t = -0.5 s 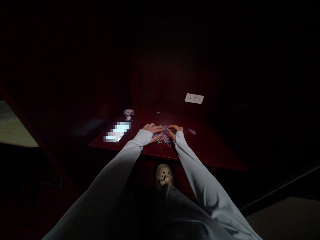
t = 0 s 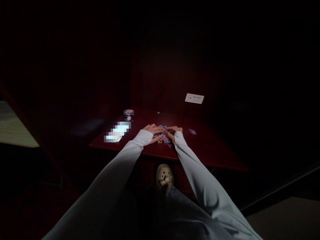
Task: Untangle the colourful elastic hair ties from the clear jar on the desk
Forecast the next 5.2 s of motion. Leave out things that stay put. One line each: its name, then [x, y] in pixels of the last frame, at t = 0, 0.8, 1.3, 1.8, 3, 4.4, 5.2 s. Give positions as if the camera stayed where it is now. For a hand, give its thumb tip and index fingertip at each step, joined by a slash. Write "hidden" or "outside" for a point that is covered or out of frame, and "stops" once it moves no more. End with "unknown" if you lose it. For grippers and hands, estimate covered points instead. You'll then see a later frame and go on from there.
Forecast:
purple hair tie: hidden hidden hidden hidden hidden [166, 131] [195, 132]
right hand: [165, 130]/[165, 130] [164, 131]/[164, 131] [164, 131]/[165, 132] [164, 131]/[165, 132] [164, 130]/[165, 132] [164, 131]/[165, 131] [196, 130]/[196, 133]

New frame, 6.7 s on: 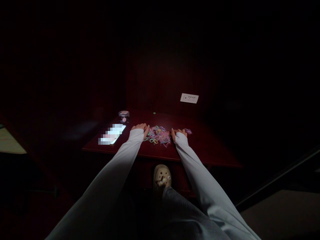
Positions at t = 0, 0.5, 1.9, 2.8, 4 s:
left hand: [148, 126]/[146, 131] [151, 130]/[151, 132] [154, 134]/[154, 131] [154, 133]/[155, 133] [155, 131]/[154, 132]
right hand: [170, 129]/[170, 134] [166, 125]/[164, 131] [171, 122]/[167, 132] [171, 122]/[166, 132] [156, 137]/[155, 134]

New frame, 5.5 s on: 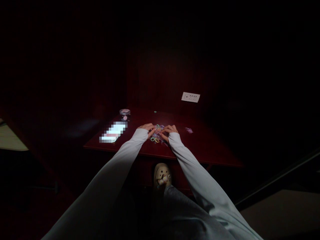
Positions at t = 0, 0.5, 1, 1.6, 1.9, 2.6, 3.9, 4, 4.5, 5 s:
purple hair tie: [161, 131] [165, 128] [171, 125] [189, 130] hidden hidden hidden hidden hidden hidden
left hand: [155, 128]/[155, 130] [155, 128]/[154, 131] [155, 129]/[154, 131] [155, 129]/[154, 132] [154, 127]/[152, 132] [155, 127]/[151, 136] [153, 126]/[150, 136] [153, 126]/[151, 136] [153, 126]/[153, 133] [154, 128]/[154, 132]
right hand: [158, 132]/[159, 134] [164, 128]/[165, 130] [172, 125]/[172, 130] [190, 129]/[192, 132] [203, 125]/[192, 131] [169, 126]/[163, 135] [159, 138]/[153, 141] [160, 137]/[154, 138] [164, 134]/[159, 134] [167, 133]/[162, 135]

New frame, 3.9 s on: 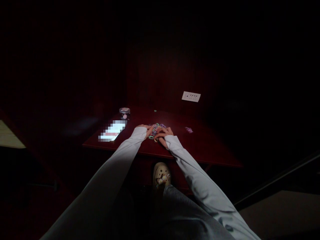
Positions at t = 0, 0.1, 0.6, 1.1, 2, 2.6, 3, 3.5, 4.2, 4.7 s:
purple hair tie: hidden hidden hidden hidden hidden hidden [163, 129] [164, 130] [167, 128] [189, 128]
left hand: [153, 125]/[150, 135] [153, 125]/[150, 135] [153, 125]/[152, 132] [154, 127]/[154, 131] [158, 138]/[160, 134] [157, 137]/[159, 133] [158, 135]/[160, 132] [158, 136]/[161, 133] [158, 135]/[157, 133] [158, 135]/[156, 134]
right hand: [158, 137]/[153, 140] [160, 136]/[154, 137] [164, 133]/[159, 133] [166, 132]/[162, 134] [166, 132]/[162, 134] [169, 130]/[163, 132] [164, 130]/[161, 128] [162, 129]/[162, 131] [166, 126]/[167, 130] [191, 126]/[190, 128]

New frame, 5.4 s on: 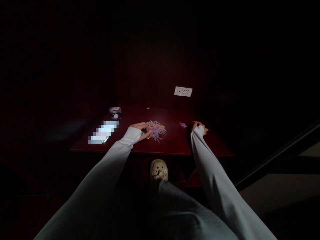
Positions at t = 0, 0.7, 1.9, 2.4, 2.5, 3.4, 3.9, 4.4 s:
purple hair tie: hidden hidden hidden hidden hidden [166, 118] [184, 124] [182, 124]
left hand: [149, 131]/[147, 132] [139, 127]/[145, 125] [144, 129]/[148, 129] [145, 130]/[149, 129] [145, 130]/[149, 129] [145, 130]/[148, 129] [142, 128]/[145, 125] [143, 127]/[145, 124]
right hand: [196, 122]/[192, 124] [162, 121]/[159, 118] [153, 127]/[150, 124] [152, 126]/[151, 124] [152, 126]/[151, 124] [166, 118]/[166, 120] [187, 122]/[187, 125] [195, 122]/[191, 123]

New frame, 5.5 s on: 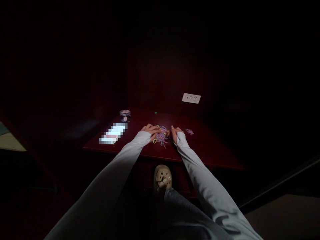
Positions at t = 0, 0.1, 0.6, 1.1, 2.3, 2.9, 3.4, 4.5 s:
purple hair tie: hidden hidden hidden hidden [161, 135] [161, 135] [162, 135] [191, 128]
left hand: [156, 134]/[161, 132] [157, 134]/[162, 133] [157, 136]/[160, 135] [157, 135]/[159, 134] [157, 134]/[159, 133] [156, 133]/[157, 133] [156, 134]/[158, 133] [153, 131]/[154, 131]
right hand: [171, 126]/[166, 134] [169, 126]/[165, 135] [168, 127]/[164, 136] [168, 127]/[165, 138] [162, 135]/[162, 135] [162, 135]/[162, 135] [162, 135]/[162, 135] [191, 129]/[192, 131]

